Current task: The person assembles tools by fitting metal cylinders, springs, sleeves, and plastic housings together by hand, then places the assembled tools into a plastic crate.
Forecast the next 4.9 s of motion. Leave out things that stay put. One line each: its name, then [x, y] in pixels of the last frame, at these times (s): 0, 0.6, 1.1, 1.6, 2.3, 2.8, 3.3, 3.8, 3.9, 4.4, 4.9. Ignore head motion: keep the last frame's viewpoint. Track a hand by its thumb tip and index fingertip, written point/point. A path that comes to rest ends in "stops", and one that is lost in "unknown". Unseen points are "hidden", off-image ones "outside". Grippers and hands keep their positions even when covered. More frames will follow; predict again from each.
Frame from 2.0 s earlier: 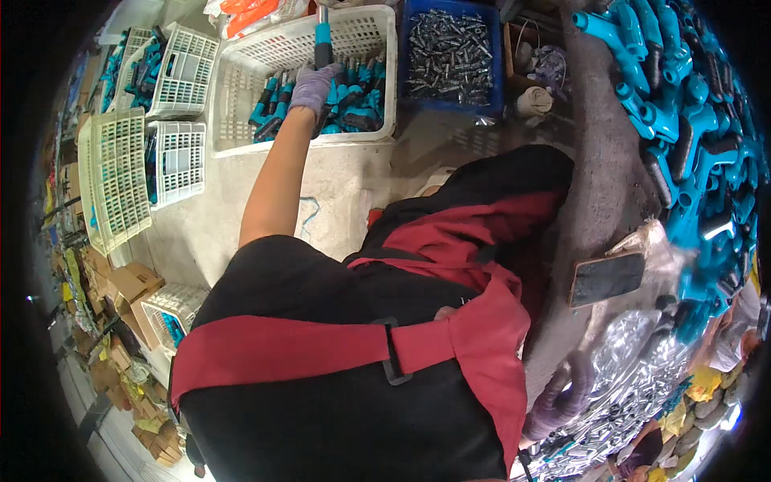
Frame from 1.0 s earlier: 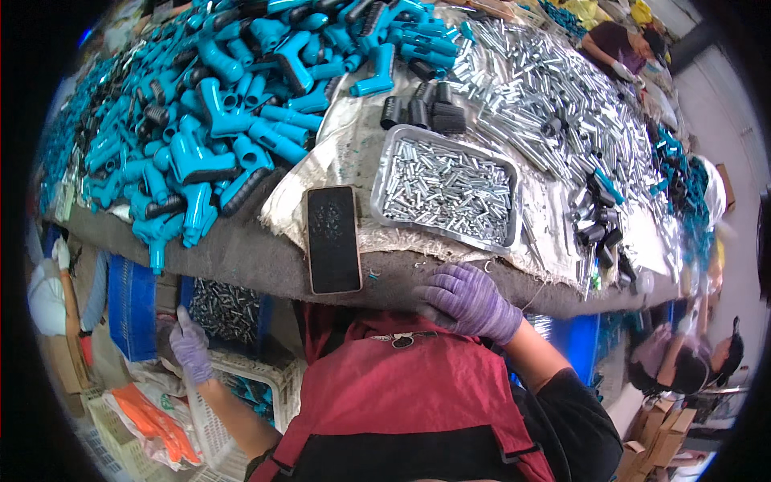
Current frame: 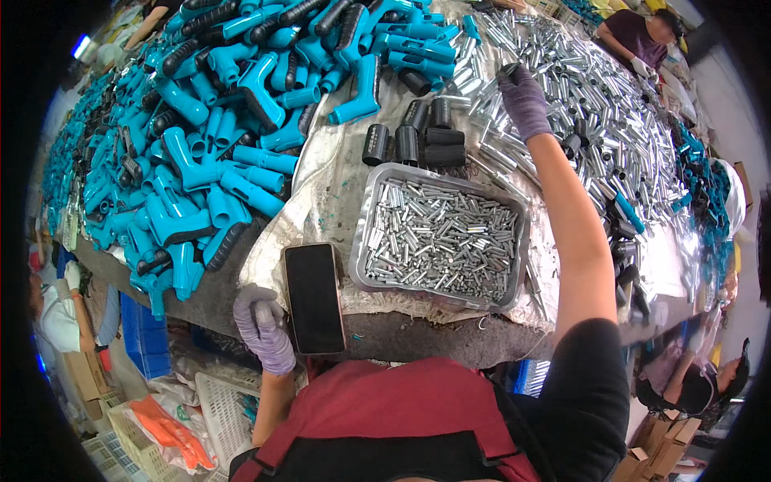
slotted metal cylinder: hidden [441, 85] [485, 50] [380, 351] [405, 347] [421, 356] [430, 358] [481, 380] [464, 362] [426, 319] [456, 344]
left hand: [260, 306]/[254, 289] [266, 303]/[262, 286] [267, 300]/[264, 285] [378, 313]/[396, 300] [399, 342]/[413, 329] [422, 373]/[431, 361] [430, 366]/[440, 369] [483, 391]/[482, 372] [461, 377]/[456, 366] [432, 324]/[435, 294] [461, 360]/[456, 322]
right hand: [497, 72]/[505, 75] [447, 74]/[447, 69] [477, 48]/[492, 35] [420, 319]/[398, 300] [453, 156]/[465, 155] [558, 141]/[562, 137] [560, 229]/[541, 225] [513, 379]/[521, 347] [582, 365]/[583, 345] [542, 382]/[542, 372] [529, 385]/[529, 376]

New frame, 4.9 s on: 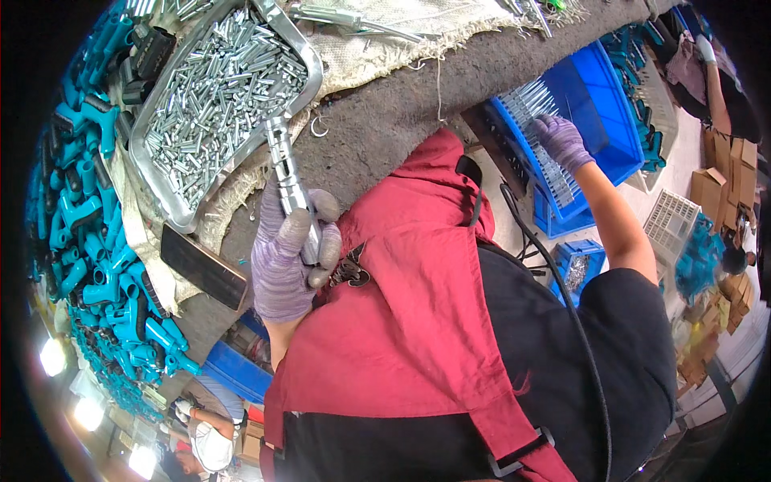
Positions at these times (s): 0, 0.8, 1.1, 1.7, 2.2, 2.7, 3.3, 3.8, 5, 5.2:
slotted metal cylinder: [293, 190] [313, 165] [221, 174] [233, 185] [290, 196] [302, 190] [272, 190] [201, 236] [206, 244] [228, 225]
thin metal rod with thick head: hidden [365, 136] [265, 121] [279, 140] outside [272, 109] [268, 114] hidden hidden hidden
teal plastic tube housing: hidden hidden hidden hidden hidden hidden hidden hidden [153, 137] [256, 190]
left hand: [294, 211]/[288, 161] [339, 194]/[333, 153] [259, 188]/[249, 150] [270, 208]/[263, 166] [267, 205]/[314, 217] [279, 203]/[329, 191] [248, 215]/[275, 168] [199, 263]/[220, 230] [200, 265]/[214, 237] [218, 248]/[237, 217]
right hand: [544, 134]/[536, 123] [373, 136]/[359, 118] [272, 66]/[265, 105] [276, 77]/[269, 103] outside [256, 76]/[266, 93] [265, 97]/[261, 100] [151, 191]/[163, 178] [145, 178]/[157, 114] [231, 150]/[241, 115]

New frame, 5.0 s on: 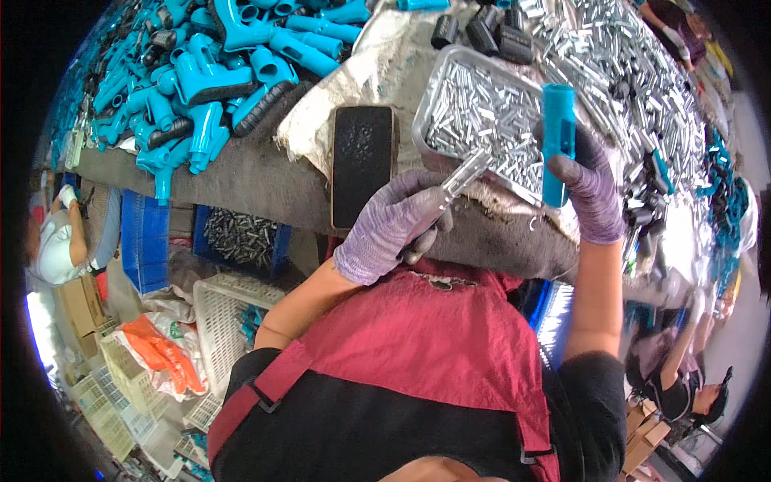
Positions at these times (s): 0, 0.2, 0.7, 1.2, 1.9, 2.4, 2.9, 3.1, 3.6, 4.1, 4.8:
slotted metal cylinder: [451, 189] [472, 203] [476, 198] [489, 249] [476, 266] hidden hidden hidden hidden hidden [430, 290]
teal plastic tube housing: [558, 145] [510, 218] [471, 251] [557, 226] [534, 254] [501, 264] [486, 224] [486, 219] [489, 227] [506, 252] [453, 211]
left hand: [436, 192]/[446, 190] [461, 206]/[465, 203] [469, 200]/[470, 194] [484, 249]/[483, 244] [486, 273]/[468, 256] [502, 289]/[494, 252] [488, 253]/[484, 240] [489, 249]/[483, 236] [495, 258]/[490, 207] [501, 289]/[502, 248] [441, 225]/[463, 244]
right hand: [556, 158]/[545, 122] [553, 204]/[553, 190] [476, 233]/[498, 205] [597, 214]/[594, 181] [591, 212]/[572, 213] [536, 227]/[529, 227] [537, 155]/[536, 138] [551, 158]/[551, 140] [507, 252]/[509, 231] [517, 217]/[513, 199] [501, 157]/[505, 147]

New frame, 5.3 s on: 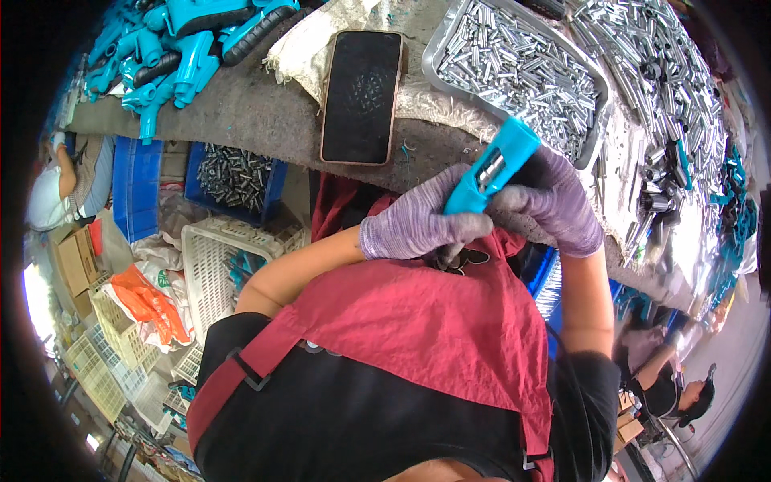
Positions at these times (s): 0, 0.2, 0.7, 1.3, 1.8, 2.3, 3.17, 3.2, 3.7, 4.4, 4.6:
slotted metal cylinder: hidden hidden hidden hidden hidden [428, 223] [413, 200] [410, 199] [421, 204] [449, 231] hidden
teal plastic tube housing: [492, 169] [507, 187] [508, 154] [495, 152] [473, 125] [486, 137] [463, 101] [461, 100] [507, 151] [507, 205] [505, 198]
black grip sleeve: hidden hidden hidden hidden hidden hidden outside outside [590, 101] [536, 189] [538, 171]
left hand: [482, 206]/[486, 189] [497, 236]/[500, 212] [483, 203]/[467, 144] [471, 199]/[461, 142] [446, 166]/[440, 103] [458, 150]/[477, 129] [430, 118]/[457, 100] [428, 114]/[454, 97] [472, 141]/[499, 146] [515, 195]/[521, 173] [511, 192]/[519, 161]
right hand: [500, 199]/[491, 157] [499, 231]/[489, 179] [493, 170]/[504, 128] [512, 161]/[504, 133] [515, 92]/[514, 82] [509, 156]/[510, 139] outside outside [618, 99]/[589, 61] [574, 158]/[567, 157] [564, 36]/[577, 45]

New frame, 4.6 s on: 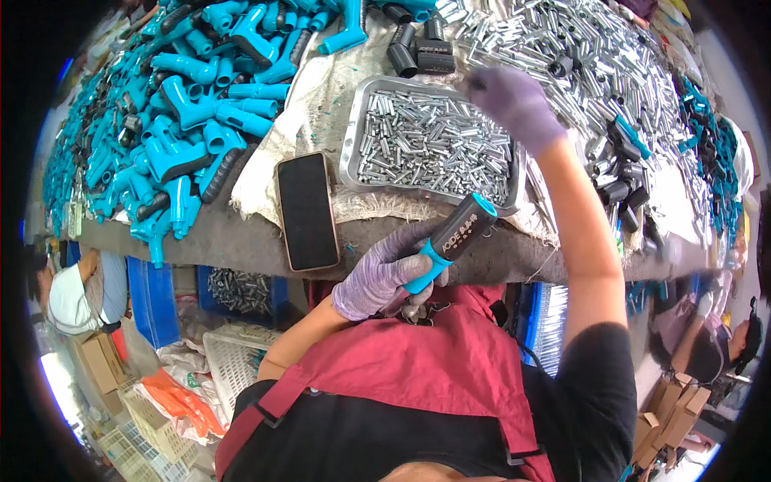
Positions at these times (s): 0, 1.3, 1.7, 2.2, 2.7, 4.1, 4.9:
teal plastic tube housing: [434, 263] [411, 258] [310, 226] [261, 219] [268, 211] [318, 256] [321, 272]
black grip sleeve: [463, 228] [454, 237] [343, 191] [279, 195] [294, 181] [348, 230] [351, 224]
teal pistol-grip handle: [349, 33] [349, 33] [349, 33] [349, 32] [301, 96] [335, 156] [381, 156]
metal coil spring: hidden [489, 224] [363, 166] [287, 176] [312, 140] hidden hidden
left hand: [428, 259]/[445, 225] [417, 276]/[421, 227] [335, 237]/[307, 191] [276, 220]/[250, 192] [287, 213]/[262, 183] [337, 279]/[322, 222] [330, 270]/[354, 248]
right hand: [460, 89]/[478, 89] [491, 220]/[497, 201] [409, 97]/[384, 112] [374, 36]/[342, 23] [325, 112]/[301, 62] [261, 84]/[279, 73] [473, 83]/[418, 94]

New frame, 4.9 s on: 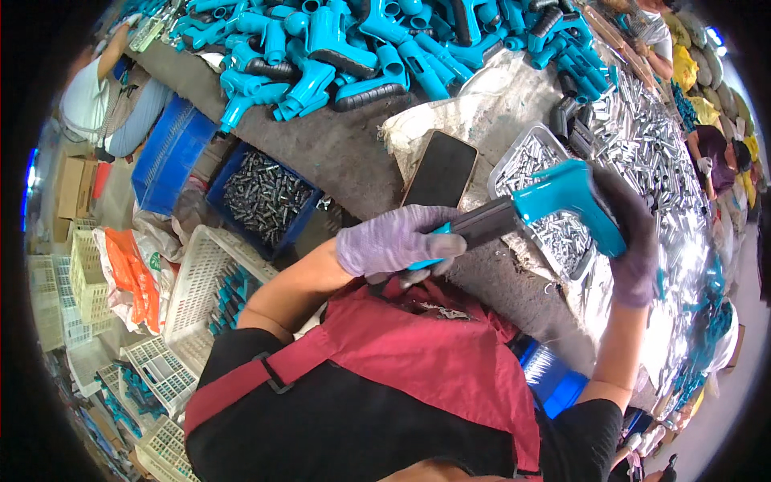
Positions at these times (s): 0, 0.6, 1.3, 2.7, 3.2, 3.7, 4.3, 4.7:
teal plastic tube housing: [434, 246] [418, 282] [331, 315] hidden hidden hidden hidden hidden
black grip sleeve: [484, 223] [461, 283] [358, 299] hidden hidden hidden hidden hidden
teal pistol-grip handle: [571, 199] [546, 279] [384, 244] hidden hidden hidden hidden hidden
orange and white woven sack: [129, 278] [129, 278] [129, 278] [129, 278] [134, 285] [163, 268] [176, 277] [174, 289]
left hand: [464, 251]/[466, 242] [424, 320]/[429, 284] [344, 335]/[358, 320] [225, 332]/[225, 338] [122, 279]/[125, 276] [175, 277]/[175, 281] [173, 272]/[177, 274] [169, 271]/[172, 276]
right hand: [650, 204]/[600, 175] [610, 205]/[555, 176] [439, 240]/[403, 254] [297, 292]/[284, 276] [308, 236]/[307, 229] [379, 234]/[385, 220] [385, 236]/[395, 225] [389, 231]/[400, 222]

